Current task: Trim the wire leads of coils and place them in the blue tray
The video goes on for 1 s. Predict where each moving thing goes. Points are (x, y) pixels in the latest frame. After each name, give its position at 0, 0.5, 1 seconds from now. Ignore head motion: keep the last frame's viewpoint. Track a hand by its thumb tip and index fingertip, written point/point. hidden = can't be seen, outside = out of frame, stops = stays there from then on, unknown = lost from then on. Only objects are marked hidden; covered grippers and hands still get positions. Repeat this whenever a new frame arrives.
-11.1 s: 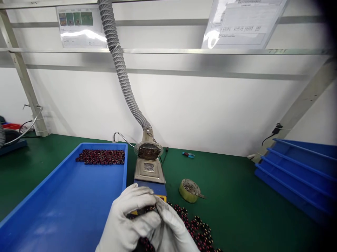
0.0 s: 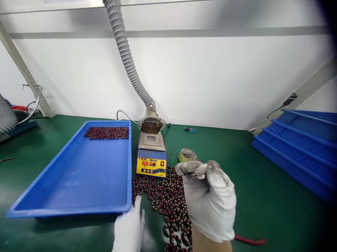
right hand: (209, 163)/(201, 178) (178, 150)/(169, 149) (170, 158)/(172, 157)

